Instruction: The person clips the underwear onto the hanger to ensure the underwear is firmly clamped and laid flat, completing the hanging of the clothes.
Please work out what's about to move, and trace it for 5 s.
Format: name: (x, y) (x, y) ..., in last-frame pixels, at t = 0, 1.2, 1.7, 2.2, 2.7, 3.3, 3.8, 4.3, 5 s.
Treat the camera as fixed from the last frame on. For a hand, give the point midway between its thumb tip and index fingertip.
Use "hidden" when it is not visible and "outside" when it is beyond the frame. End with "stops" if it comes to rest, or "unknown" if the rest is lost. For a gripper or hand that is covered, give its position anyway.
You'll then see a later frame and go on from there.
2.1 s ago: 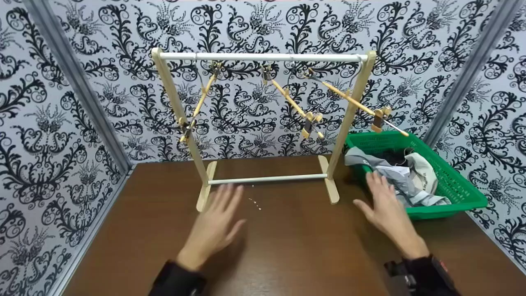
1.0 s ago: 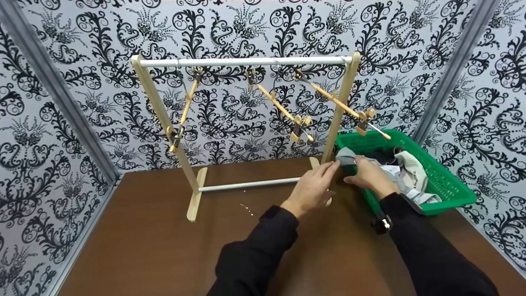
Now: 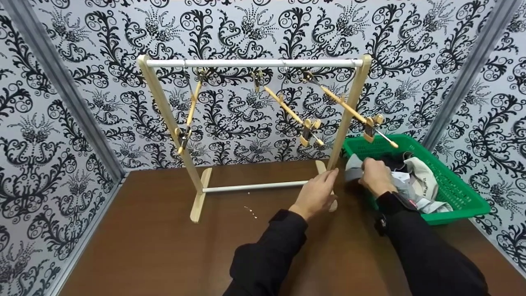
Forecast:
gray boxer briefs: (403, 186) (388, 187) (348, 183) (305, 179) (276, 200) (257, 208) (269, 223) (273, 249) (270, 242)
left hand: (338, 184) (330, 176) (312, 164) (282, 156) (233, 163) (199, 173) (205, 189) (213, 217) (219, 209)
right hand: (364, 177) (335, 166) (327, 175) (337, 184) (327, 188) (317, 186) (334, 191) (327, 212) (316, 202)

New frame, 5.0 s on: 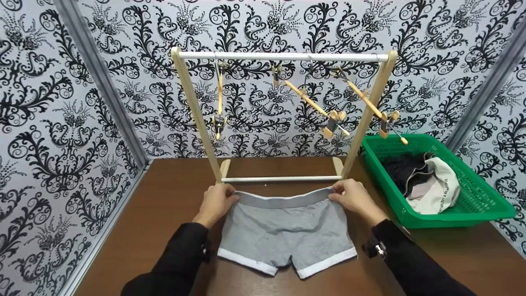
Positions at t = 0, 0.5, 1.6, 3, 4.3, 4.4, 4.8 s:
left hand: (238, 198) (258, 214) (251, 248) (227, 192) (221, 97) (221, 95) (227, 93)
right hand: (332, 196) (320, 217) (321, 243) (294, 210) (219, 128) stops

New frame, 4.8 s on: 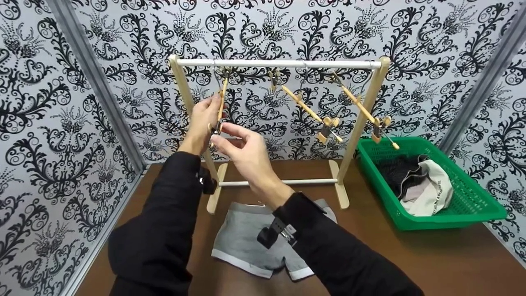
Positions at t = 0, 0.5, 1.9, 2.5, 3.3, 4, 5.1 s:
wooden clip hanger: (223, 100) (226, 103) (233, 117) (246, 131) (264, 168) (274, 188) (277, 194)
left hand: (224, 99) (226, 97) (232, 108) (243, 125) (218, 145) (233, 179) (242, 191)
right hand: (218, 133) (221, 131) (255, 149) (283, 157) (311, 180) (321, 185) (315, 189)

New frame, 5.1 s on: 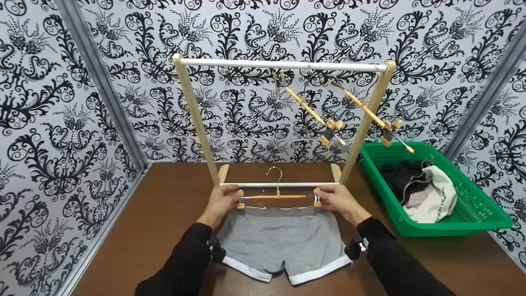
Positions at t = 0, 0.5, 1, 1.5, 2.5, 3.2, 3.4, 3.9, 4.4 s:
left hand: (243, 193) (246, 195) (250, 198) (248, 204) (241, 211) stops
right hand: (317, 192) (319, 197) (320, 205) (320, 204) (321, 203) (321, 203) (321, 203) (274, 195) (251, 204)

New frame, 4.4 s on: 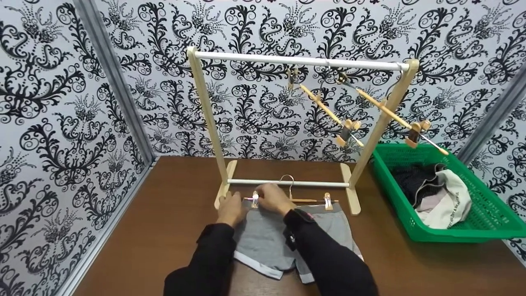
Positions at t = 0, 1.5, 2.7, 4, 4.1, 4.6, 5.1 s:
left hand: (245, 206) (250, 209) (251, 204) (244, 200) (245, 199) (246, 191) (283, 206)
right hand: (259, 202) (257, 197) (257, 192) (291, 186) (300, 188) (318, 208) (330, 215)

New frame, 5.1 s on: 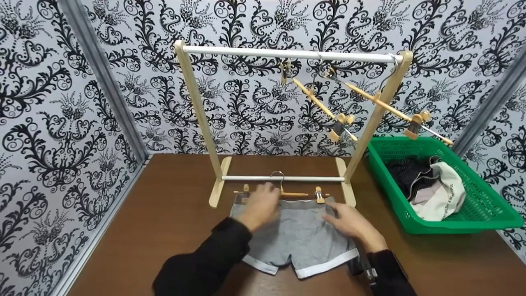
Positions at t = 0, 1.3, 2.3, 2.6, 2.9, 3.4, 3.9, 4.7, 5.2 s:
gray boxer briefs: (287, 234) (298, 234) stops
left hand: (278, 202) (318, 200) (320, 195) (321, 192) (322, 191) (323, 193) (322, 195) (321, 193) (322, 191)
right hand: (325, 210) (334, 203) (334, 200) (337, 196) (336, 197) (333, 198) (333, 198) (332, 199) (332, 206)

